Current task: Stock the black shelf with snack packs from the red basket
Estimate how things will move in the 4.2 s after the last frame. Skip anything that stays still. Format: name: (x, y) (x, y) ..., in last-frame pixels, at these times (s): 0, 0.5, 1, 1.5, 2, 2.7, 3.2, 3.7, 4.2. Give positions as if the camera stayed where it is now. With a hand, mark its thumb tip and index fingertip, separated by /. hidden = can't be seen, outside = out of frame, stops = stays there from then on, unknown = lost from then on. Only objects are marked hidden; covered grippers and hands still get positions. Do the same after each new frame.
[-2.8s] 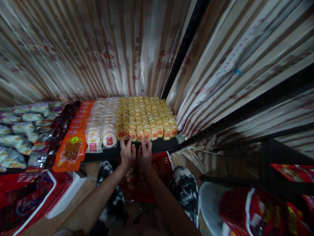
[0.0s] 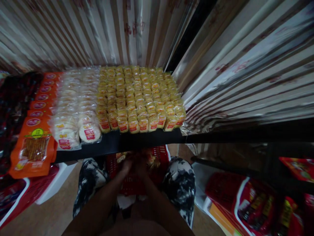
yellow snack pack with red label: hidden hidden (145, 163) (150, 152) (159, 133) (162, 126) stops
left hand: (137, 157)/(137, 156) (137, 164)/(139, 164) (142, 170)/(145, 162) (148, 159)/(149, 149) (157, 137)/(157, 132) (162, 130)/(160, 124) (158, 136)/(160, 132) (156, 138)/(162, 128) (157, 139)/(163, 128)

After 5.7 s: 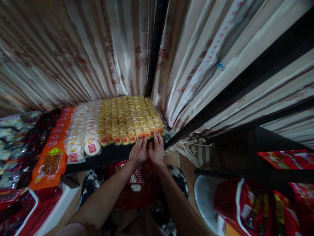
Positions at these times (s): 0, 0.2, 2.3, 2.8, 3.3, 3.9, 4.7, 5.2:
yellow snack pack with red label: hidden hidden hidden (123, 168) (115, 159) (108, 141) (111, 139) (111, 138)
left hand: (146, 146)/(148, 137) (147, 147)/(147, 137) (134, 182)/(135, 176) (120, 173)/(117, 171) (112, 165)/(111, 156) (106, 146)/(105, 142) (108, 142)/(107, 141) (109, 141)/(108, 140)
right hand: (152, 143)/(154, 131) (151, 144)/(153, 132) (132, 176)/(132, 173) (126, 168)/(128, 158) (115, 161)/(113, 152) (118, 148)/(114, 139) (120, 150)/(116, 139) (121, 150)/(117, 138)

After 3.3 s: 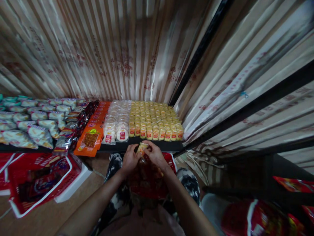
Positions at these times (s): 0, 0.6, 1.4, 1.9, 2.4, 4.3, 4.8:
yellow snack pack with red label: (142, 149) (136, 134) (139, 133) stops
left hand: (140, 152)/(138, 145) (135, 137)/(133, 134) (137, 134)/(136, 133) stops
right hand: (144, 149)/(142, 142) (145, 141)/(142, 134) stops

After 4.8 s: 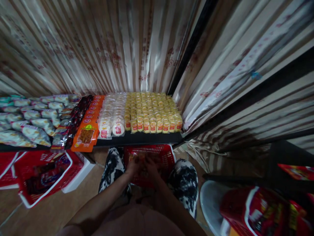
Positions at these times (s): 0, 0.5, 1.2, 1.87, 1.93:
yellow snack pack with red label: (140, 158) (130, 138) (129, 129) stops
left hand: (141, 162)/(142, 160) (129, 143)/(128, 139) (127, 130)/(124, 125) (127, 129)/(126, 129) (127, 129)/(127, 129)

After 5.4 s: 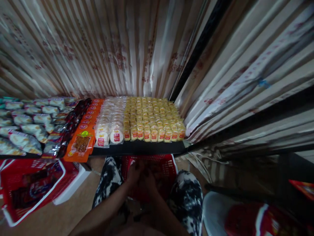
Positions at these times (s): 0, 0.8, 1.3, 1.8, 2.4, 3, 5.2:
yellow snack pack with red label: hidden (131, 150) (130, 138) (133, 135) (133, 135) (133, 134) (134, 131)
left hand: (143, 164)/(143, 163) (130, 154)/(130, 147) (130, 143)/(129, 137) (132, 139)/(131, 134) (132, 139)/(131, 139) (132, 139)/(131, 138) unknown
right hand: (140, 169)/(140, 166) (133, 156)/(134, 148) (133, 143)/(135, 137) (138, 145)/(137, 139) (139, 145)/(136, 138) (139, 149)/(135, 138) unknown

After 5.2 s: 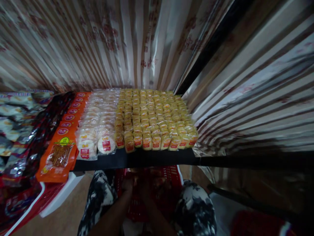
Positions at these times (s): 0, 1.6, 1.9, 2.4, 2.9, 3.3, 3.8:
yellow snack pack with red label: hidden (138, 151) (138, 146) (137, 145) (138, 142) (137, 140) (137, 139)

